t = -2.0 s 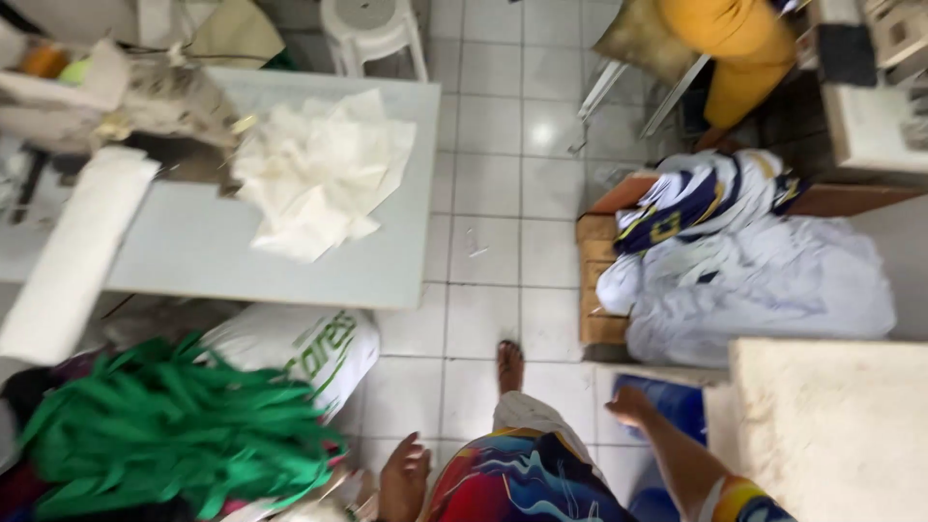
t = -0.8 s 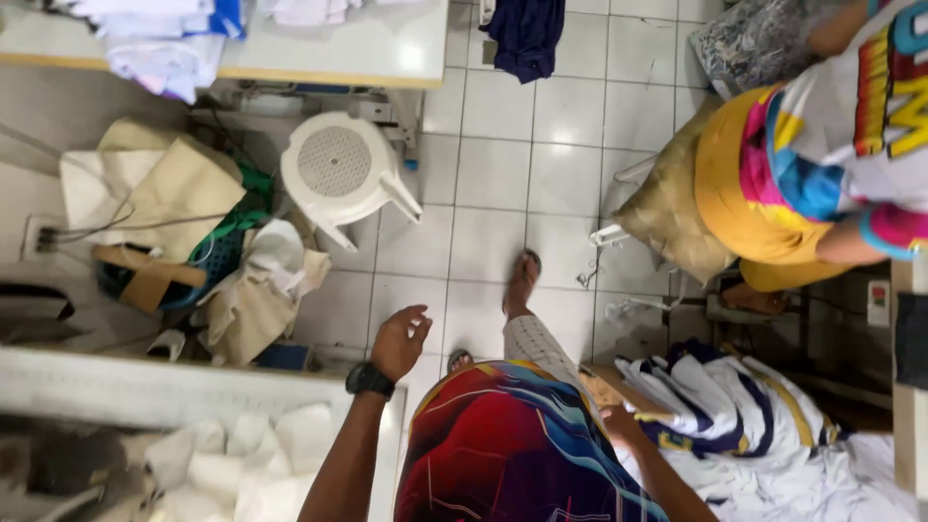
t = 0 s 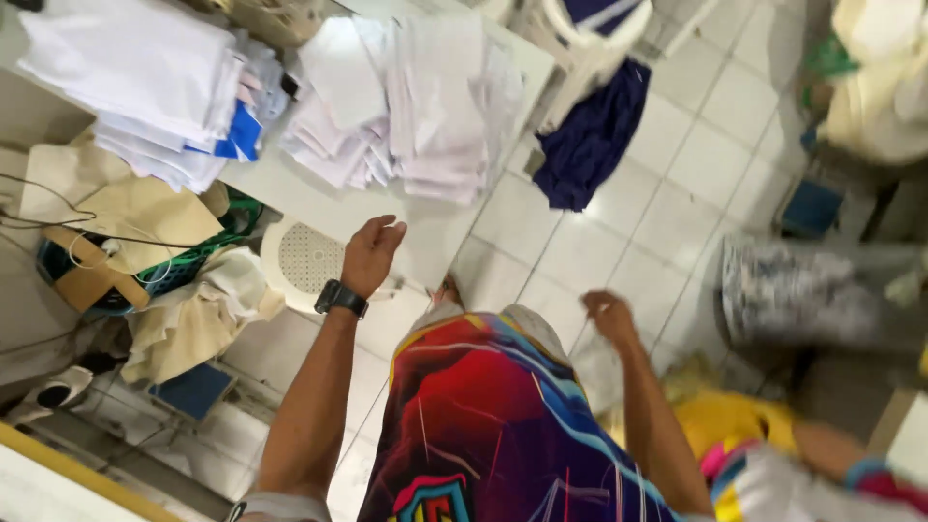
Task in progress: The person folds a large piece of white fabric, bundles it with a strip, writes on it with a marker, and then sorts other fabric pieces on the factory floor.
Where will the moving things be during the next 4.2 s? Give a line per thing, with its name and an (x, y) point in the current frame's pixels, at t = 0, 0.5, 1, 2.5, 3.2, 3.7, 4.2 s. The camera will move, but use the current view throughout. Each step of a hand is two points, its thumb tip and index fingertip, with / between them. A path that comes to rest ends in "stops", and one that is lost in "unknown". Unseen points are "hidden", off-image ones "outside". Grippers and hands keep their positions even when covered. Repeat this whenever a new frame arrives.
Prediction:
large stack of folded white fabric: (450, 104) (450, 104) (450, 104) (450, 104) (450, 104) (450, 104) (472, 87)
left hand: (404, 234)/(396, 228) (471, 288)/(466, 296) (547, 387)/(546, 399) (484, 348)/(483, 352) (399, 223)/(392, 225) (453, 96)/(452, 76) (413, 102)/(400, 94)
right hand: (583, 305)/(585, 300) (567, 238)/(580, 237) (523, 202)/(527, 197) (538, 201)/(540, 199) (550, 204)/(550, 199) (531, 210)/(532, 212) (500, 118)/(490, 138)

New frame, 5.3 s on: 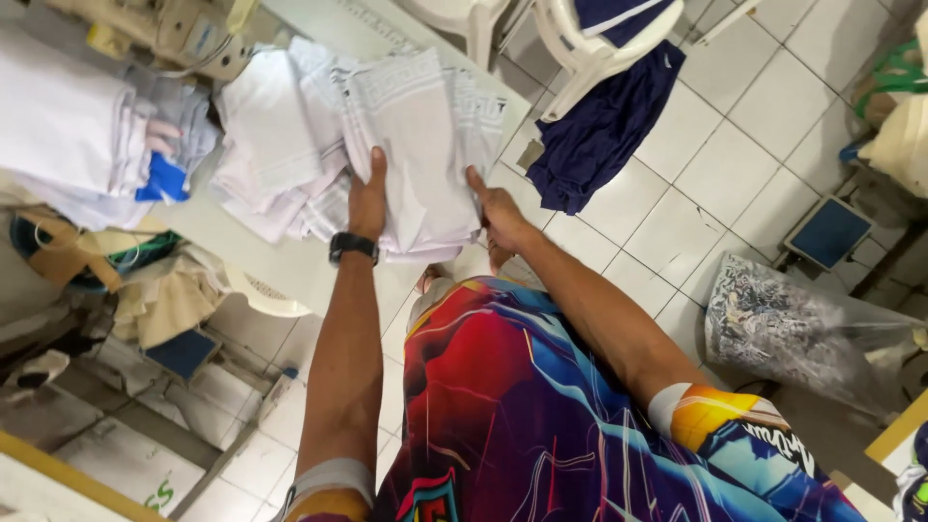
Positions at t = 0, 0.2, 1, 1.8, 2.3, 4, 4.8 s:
large stack of folded white fabric: (418, 152) (424, 157) (492, 197) outside outside hidden hidden
left hand: (381, 141)/(361, 165) (393, 143)/(388, 168) (428, 185)/(436, 194) outside outside outside (606, 367)/(601, 372)
right hand: (466, 167)/(460, 203) (468, 162)/(462, 205) (516, 208)/(494, 213) outside outside (778, 149)/(758, 138) (646, 200)/(653, 187)

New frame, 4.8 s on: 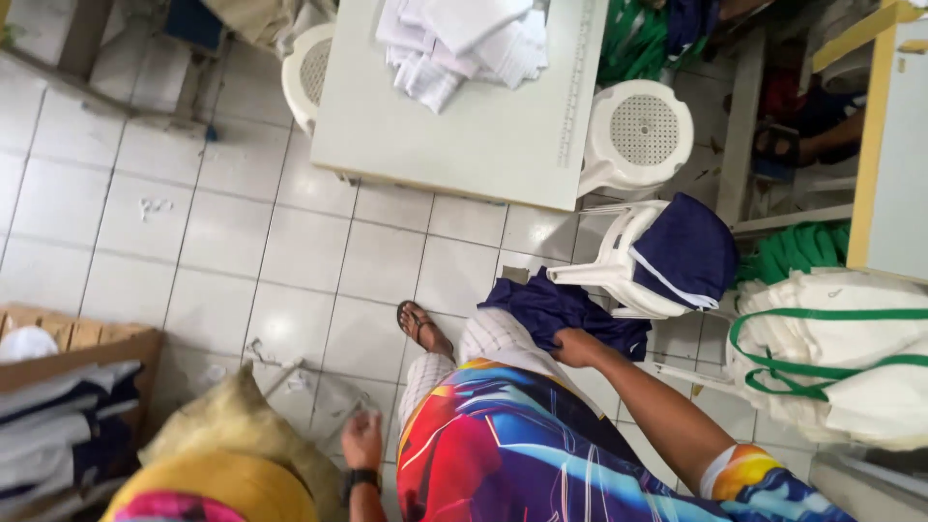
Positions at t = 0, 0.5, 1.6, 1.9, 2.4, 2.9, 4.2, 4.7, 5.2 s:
small pile of white fabric pieces: (461, 41) (461, 41) (452, 30) (451, 23) (432, 98) (509, 241) outside outside outside
left hand: (379, 405)/(369, 408) (401, 44)/(389, 28) (446, 9)/(384, 16) (455, 8)/(404, 28) (442, 84)/(387, 81) (492, 225)/(501, 197) outside outside outside
right hand: (548, 354)/(560, 355) (459, 170)/(464, 164) outside/(546, 24) outside/(495, 27) (441, 93)/(462, 127) (512, 259)/(526, 266) outside outside outside

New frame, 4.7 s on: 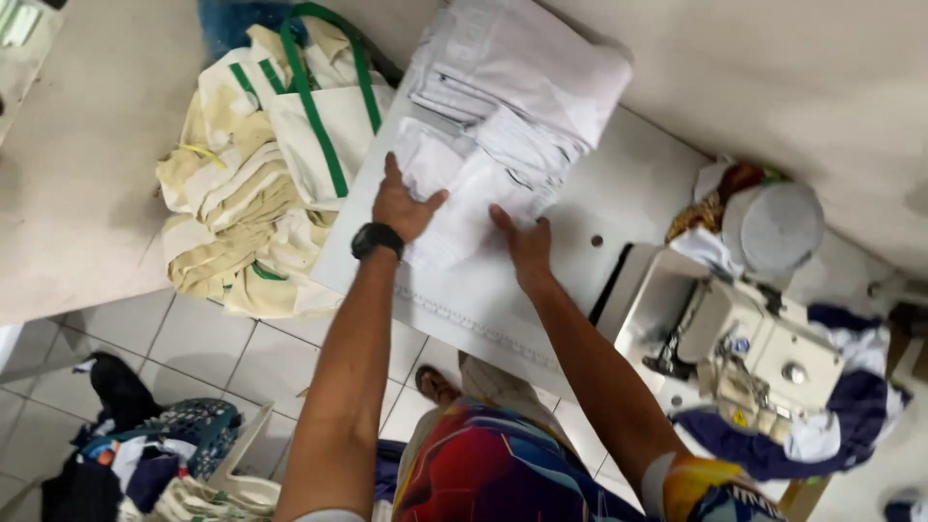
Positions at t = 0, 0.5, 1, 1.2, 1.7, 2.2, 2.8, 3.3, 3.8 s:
small pile of white fabric pieces: (476, 181) (477, 221) hidden hidden hidden hidden hidden hidden hidden
left hand: (443, 193)/(388, 153) (431, 441)/(400, 415) outside outside outside outside outside outside outside
right hand: (484, 193)/(525, 208) (469, 433)/(453, 404) (428, 449)/(417, 451) (442, 506)/(434, 507) outside outside outside outside outside

